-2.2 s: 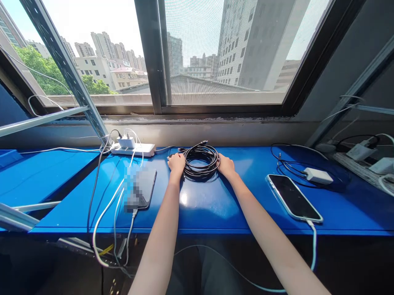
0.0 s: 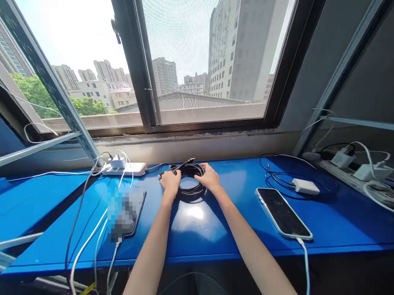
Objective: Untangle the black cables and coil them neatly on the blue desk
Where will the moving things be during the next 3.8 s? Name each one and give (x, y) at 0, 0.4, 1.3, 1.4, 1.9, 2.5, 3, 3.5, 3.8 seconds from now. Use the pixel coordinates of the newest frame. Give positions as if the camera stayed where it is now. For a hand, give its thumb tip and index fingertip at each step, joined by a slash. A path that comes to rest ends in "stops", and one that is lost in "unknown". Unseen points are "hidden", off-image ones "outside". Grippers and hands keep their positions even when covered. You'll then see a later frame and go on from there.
black HDMI cable: hidden hidden hidden hidden (205, 161) (182, 159) (172, 155) (169, 149) (202, 136)
coiled bundle of black cables: (190, 180) (216, 177) (221, 175) (219, 173) (219, 178) stops
left hand: (176, 171)/(176, 175) (197, 176)/(195, 167) (205, 174)/(210, 173) (214, 180)/(216, 173) (207, 174)/(211, 175) (170, 163)/(174, 162) (162, 160)/(166, 163) (141, 158)/(147, 163) (149, 149)/(154, 149)
right hand: (196, 176)/(198, 166) (226, 174)/(222, 164) (229, 160)/(228, 158) (225, 157)/(225, 153) (214, 153)/(208, 149) (218, 149)/(209, 159) (169, 138)/(167, 145) (196, 115)/(196, 124) (253, 100)/(247, 101)

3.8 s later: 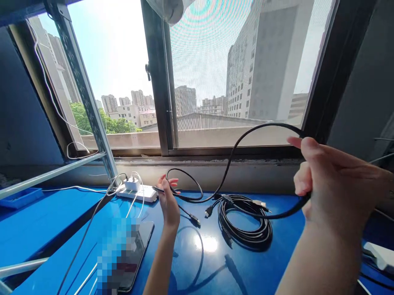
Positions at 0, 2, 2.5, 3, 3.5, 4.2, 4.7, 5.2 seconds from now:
black HDMI cable: (225, 174) (186, 191) (193, 181) (197, 180) (202, 181) (209, 153) (204, 152) (183, 167)
left hand: (162, 178)/(168, 177) (182, 153)/(192, 170) (187, 157)/(181, 176) (203, 151)/(194, 176) (198, 148)/(203, 170) (208, 155)/(196, 142) (193, 145)/(192, 155) (175, 144)/(171, 160)

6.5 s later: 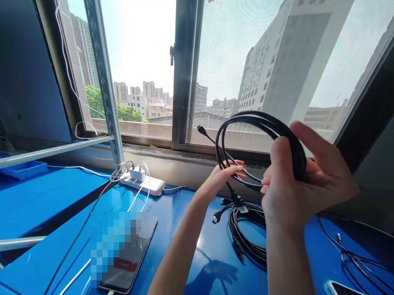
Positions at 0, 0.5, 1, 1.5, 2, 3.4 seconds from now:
black HDMI cable: (255, 150) (233, 152) (230, 167) (226, 173) (226, 170) (255, 165)
right hand: (271, 138)/(281, 124) (242, 141)/(251, 133) (236, 145)/(245, 130) (242, 143)/(234, 141) (237, 145)/(237, 139) (258, 136)/(233, 151)

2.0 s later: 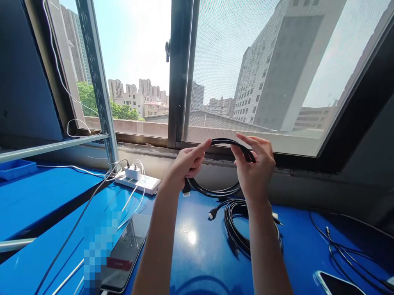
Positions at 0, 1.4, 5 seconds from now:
black HDMI cable: (220, 167) (246, 161) (188, 217)
left hand: (213, 137)/(193, 160) (196, 124)/(202, 151) (229, 159)/(231, 160)
right hand: (232, 142)/(231, 137) (251, 133)/(227, 148) (223, 163)/(212, 158)

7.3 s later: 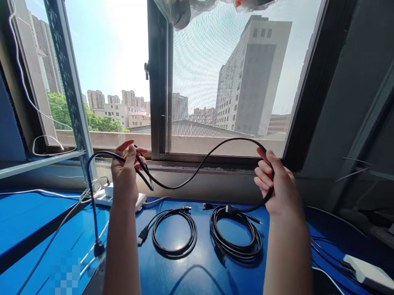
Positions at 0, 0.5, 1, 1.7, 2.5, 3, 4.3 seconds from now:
black HDMI cable: (194, 172) (195, 182) (190, 188) (211, 194) (225, 158) (203, 181) (215, 161)
left hand: (131, 146)/(138, 140) (151, 140)/(166, 171) (188, 147)/(190, 181) (201, 153)/(205, 178) (194, 154)/(204, 167) (181, 162)/(183, 174) (214, 174)/(213, 180)
right hand: (263, 147)/(256, 152) (241, 143)/(229, 159) (184, 180)/(187, 166) (202, 166)/(203, 151) (223, 151)/(234, 134) (198, 162)/(201, 153) (229, 147)/(228, 137)

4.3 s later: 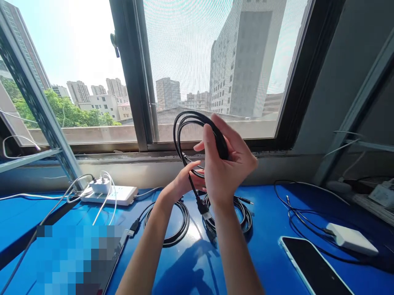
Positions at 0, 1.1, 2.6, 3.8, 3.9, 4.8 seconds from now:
black HDMI cable: (198, 147) (183, 164) (165, 220) (170, 224) stops
left hand: (200, 161)/(199, 168) (171, 141)/(160, 166) (154, 181)/(145, 189) (184, 235)/(188, 231) stops
right hand: (205, 129)/(206, 117) (192, 150)/(196, 160) (168, 199)/(171, 196) (186, 239)/(180, 241) (186, 238)/(182, 242) (182, 233)/(187, 234)

